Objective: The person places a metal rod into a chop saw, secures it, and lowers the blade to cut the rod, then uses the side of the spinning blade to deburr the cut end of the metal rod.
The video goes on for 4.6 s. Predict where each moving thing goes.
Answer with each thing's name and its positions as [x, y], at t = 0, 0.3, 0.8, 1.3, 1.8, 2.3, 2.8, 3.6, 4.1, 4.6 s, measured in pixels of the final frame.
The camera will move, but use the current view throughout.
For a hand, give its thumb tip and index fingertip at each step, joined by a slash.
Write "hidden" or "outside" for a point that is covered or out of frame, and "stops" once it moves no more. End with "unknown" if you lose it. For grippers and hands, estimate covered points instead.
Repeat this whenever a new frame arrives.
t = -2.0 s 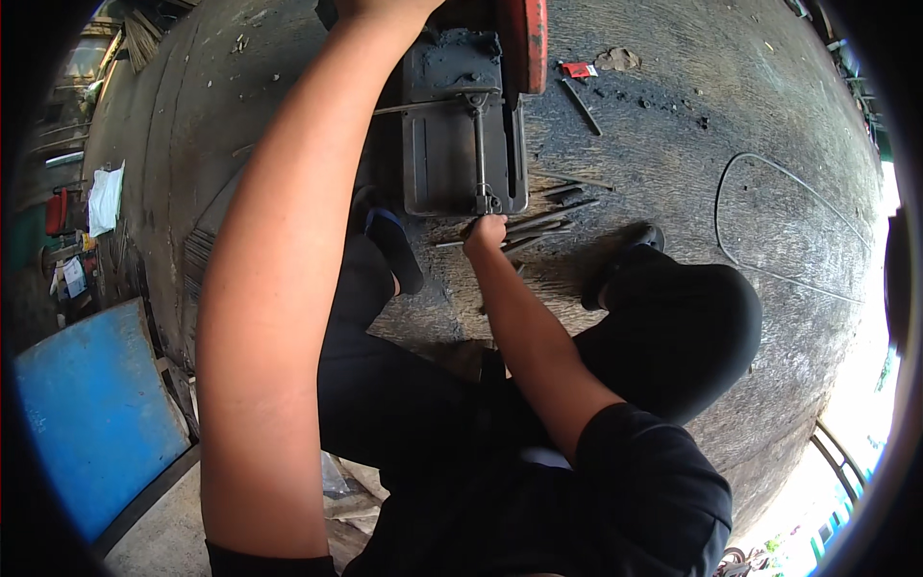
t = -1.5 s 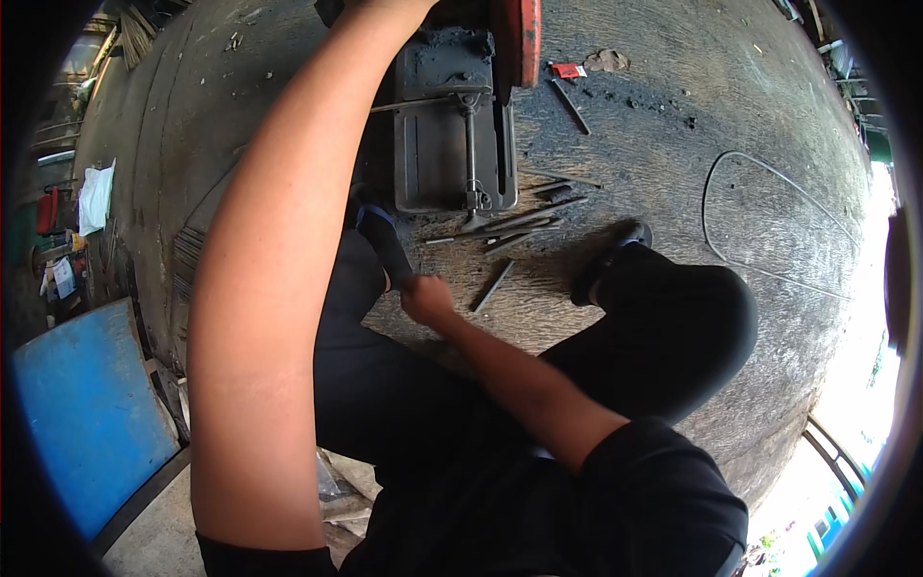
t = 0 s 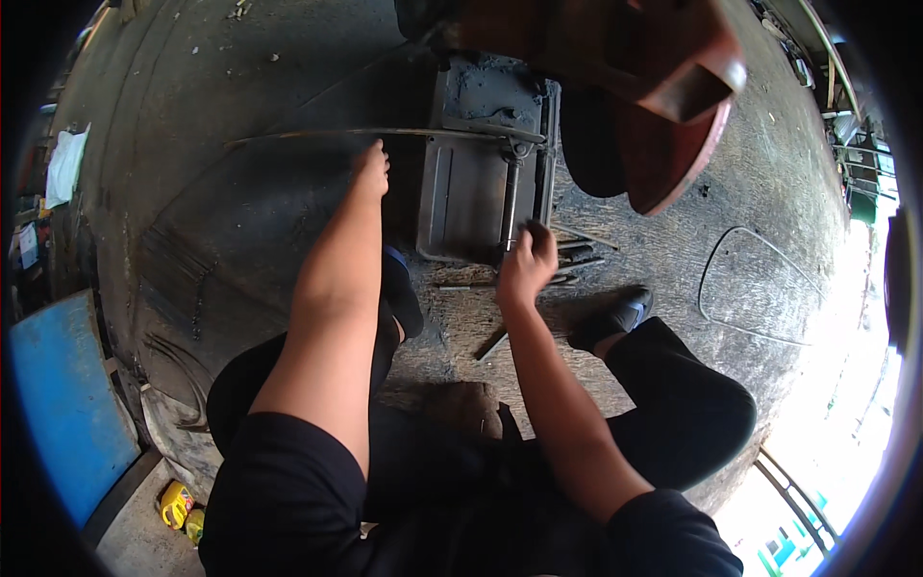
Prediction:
long rusty metal rod: [389, 131] [392, 124] [402, 131] [411, 126] [420, 128] [425, 129] [451, 132] [541, 157] stops
dark steel rod with thin tip: [562, 268] [562, 268] [562, 268] [562, 268] [562, 268] [562, 268] [562, 268] [562, 268] [626, 270] [601, 196]
metal vise screw handle: [508, 263] [505, 284] [503, 286] [501, 287] [502, 286] [499, 285] [503, 285] [503, 285] [507, 263] hidden
left hand: [382, 141]/[384, 149] [370, 123]/[372, 121] [385, 132]/[383, 125] [389, 125]/[397, 124] [388, 125]/[394, 122] [369, 118]/[379, 116] [398, 120]/[407, 125] [380, 154]/[380, 161] [513, 253]/[494, 232] [541, 181]/[542, 182]
right hand: [524, 230]/[527, 221] [515, 295]/[503, 299] [506, 294]/[514, 287] [476, 317]/[485, 301] [485, 316]/[485, 303] [500, 311]/[497, 301] [502, 314]/[500, 306] [535, 272]/[537, 284] [655, 247]/[649, 254] [632, 200]/[623, 201]

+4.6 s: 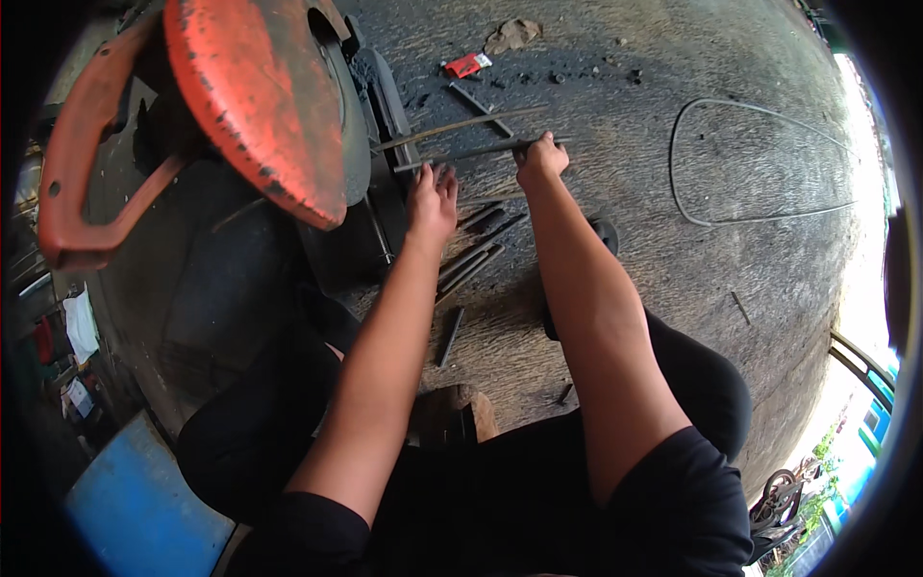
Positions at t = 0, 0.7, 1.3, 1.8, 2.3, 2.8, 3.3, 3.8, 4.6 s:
long rusty metal rod: [404, 140] [404, 140] [426, 130] [426, 131] [421, 133] [422, 131] [423, 131] [425, 129] [397, 135]
dark steel rod with thin tip: [483, 151] [465, 128] [467, 122] [467, 124] [468, 125] [468, 125] [469, 123] [470, 123] [461, 123]
left hand: [423, 166]/[430, 165] [410, 141]/[418, 141] [413, 137]/[423, 139] [411, 134]/[423, 134] stops
right hand: [548, 131]/[543, 136] [522, 110]/[522, 112] [516, 104]/[519, 109] [519, 104]/[522, 110] [516, 110]/[516, 114] [506, 110]/[510, 117] [509, 108]/[510, 115] [492, 112]/[494, 116] [486, 111]/[497, 117]

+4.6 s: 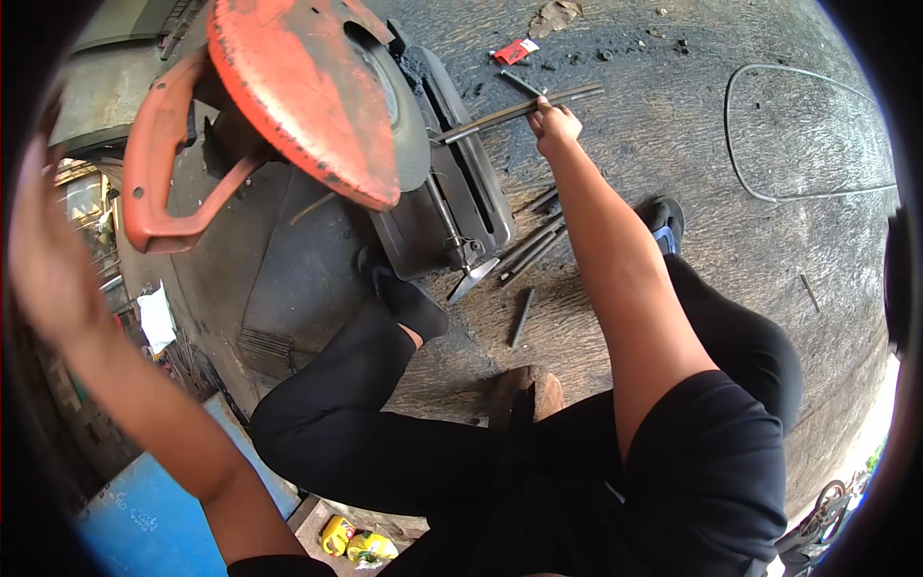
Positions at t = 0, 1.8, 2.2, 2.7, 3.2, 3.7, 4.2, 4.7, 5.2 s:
long rusty metal rod: [461, 128] [483, 121] stops
dark steel rod with thin tip: [519, 113] [535, 109] stops
red chop saw head: [296, 101] [383, 138] stops

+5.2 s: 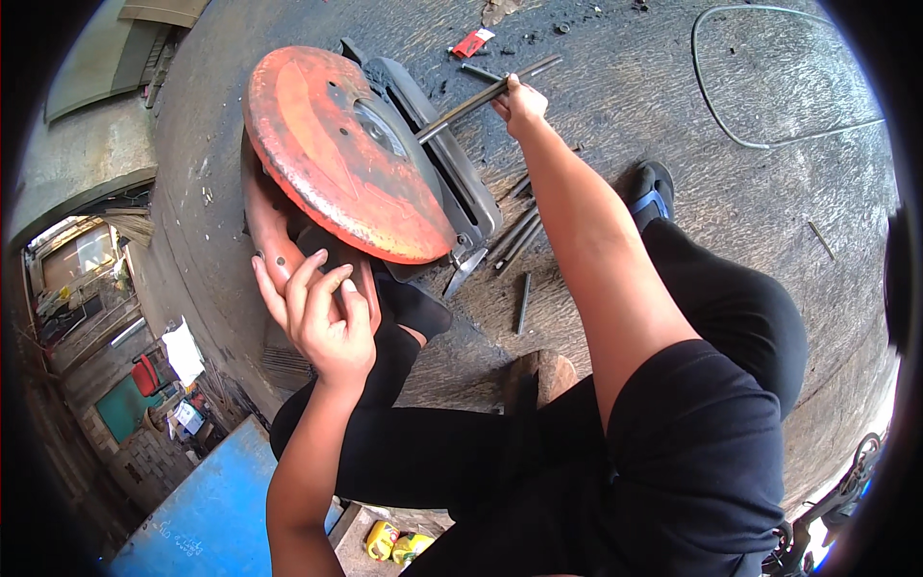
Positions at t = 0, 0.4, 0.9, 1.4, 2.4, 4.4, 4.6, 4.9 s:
dark steel rod with thin tip: [489, 97] [486, 102] [542, 120] [532, 138] stops
red chop saw head: [340, 159] [340, 158] [340, 160] [347, 159] [353, 171] [358, 164] [347, 175] [330, 169]
metal vise screw handle: [466, 271] [466, 271] [466, 271] [460, 281] [443, 302] [461, 277] [452, 279] [486, 251]
right hand: [508, 76]/[511, 82] [516, 79]/[518, 86] [569, 111]/[574, 115] [490, 260]/[481, 237] [461, 265]/[475, 252] [466, 247]/[473, 250] [471, 241]/[459, 254] [488, 226]/[483, 236]

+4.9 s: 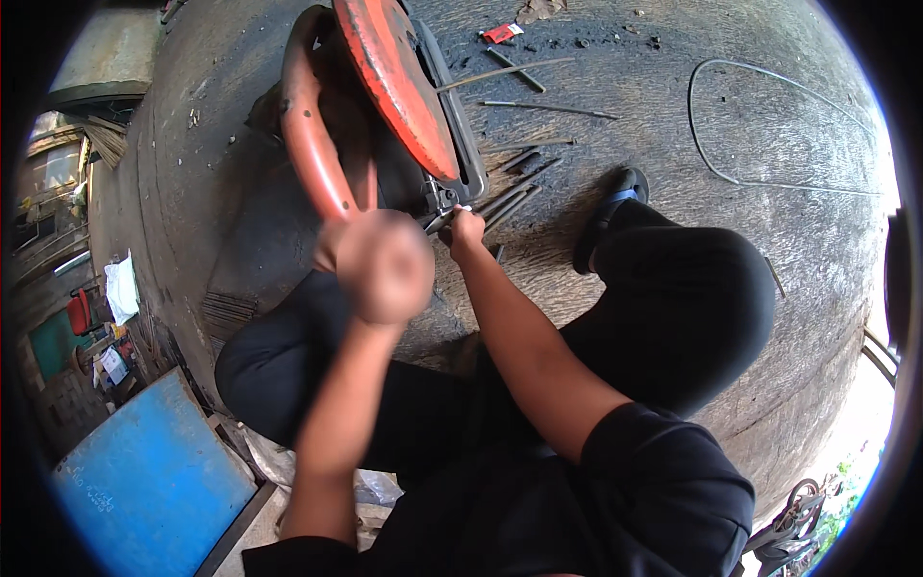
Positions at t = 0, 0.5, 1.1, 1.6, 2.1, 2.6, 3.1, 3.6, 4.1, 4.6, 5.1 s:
dark steel rod with thin tip: [548, 108] [548, 108] [548, 108] [510, 95] [505, 76] [485, 70] [481, 68] [477, 68] [473, 68] stops
red chop saw head: [381, 89] [381, 89] [381, 89] [381, 89] [363, 69] [362, 77] [362, 78] [363, 79] [358, 78] stops
metal vise screw handle: [446, 219] [405, 231] [424, 212] stops
left hand: [396, 235]/[388, 224] [416, 239]/[391, 244] [385, 270]/[379, 281] [215, 156]/[211, 132] [284, 133]/[255, 103] [313, 164]/[289, 128] unknown
right hand: [444, 209]/[436, 219] [442, 226]/[436, 236] [484, 200]/[478, 210] [523, 113]/[524, 122] [523, 95]/[516, 102] [486, 89]/[484, 94] [485, 86]/[481, 89] [478, 85]/[475, 87] stops

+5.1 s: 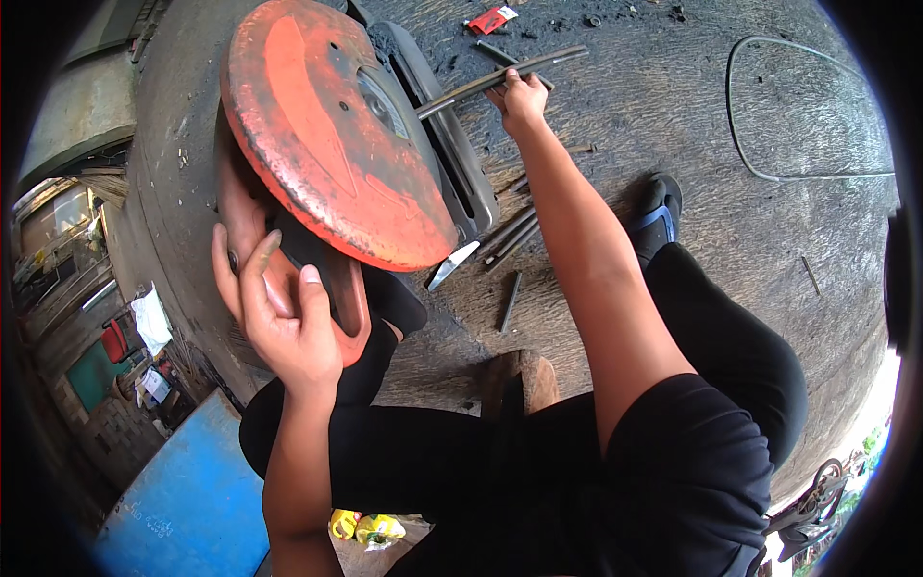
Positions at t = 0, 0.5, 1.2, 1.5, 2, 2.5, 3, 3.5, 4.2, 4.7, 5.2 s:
dark steel rod with thin tip: [500, 81] [509, 79] [507, 78] [523, 96] [492, 205] [492, 205] [492, 205] [492, 205] [492, 205] [492, 205] hidden
red chop saw head: [329, 140] [331, 135] [331, 137] [340, 136] [373, 156] [400, 140] [371, 105] [320, 39] [347, 14] [340, 38] [343, 66]
metal vise screw handle: [453, 264] [453, 264] [453, 264] [453, 264] [431, 284] [444, 281] [431, 290] stops
left hand: [305, 269]/[275, 230] [306, 266]/[276, 230] [305, 267]/[275, 232] [312, 266]/[284, 227] [317, 250]/[284, 226] [326, 245]/[282, 224] [295, 211]/[312, 229] [190, 54]/[217, 48] [179, 34]/[192, 39] [169, 103]/[189, 82] [201, 136]/[210, 119]
right hand: [511, 69]/[509, 70] [511, 70]/[508, 69] [511, 70]/[506, 70] [549, 85]/[547, 86] [482, 226]/[468, 236] [481, 220]/[456, 228] [512, 163]/[512, 153] [176, 102]/[118, 56] [161, 53]/[133, 14] [178, 92]/[159, 41] [257, 120]/[215, 42]

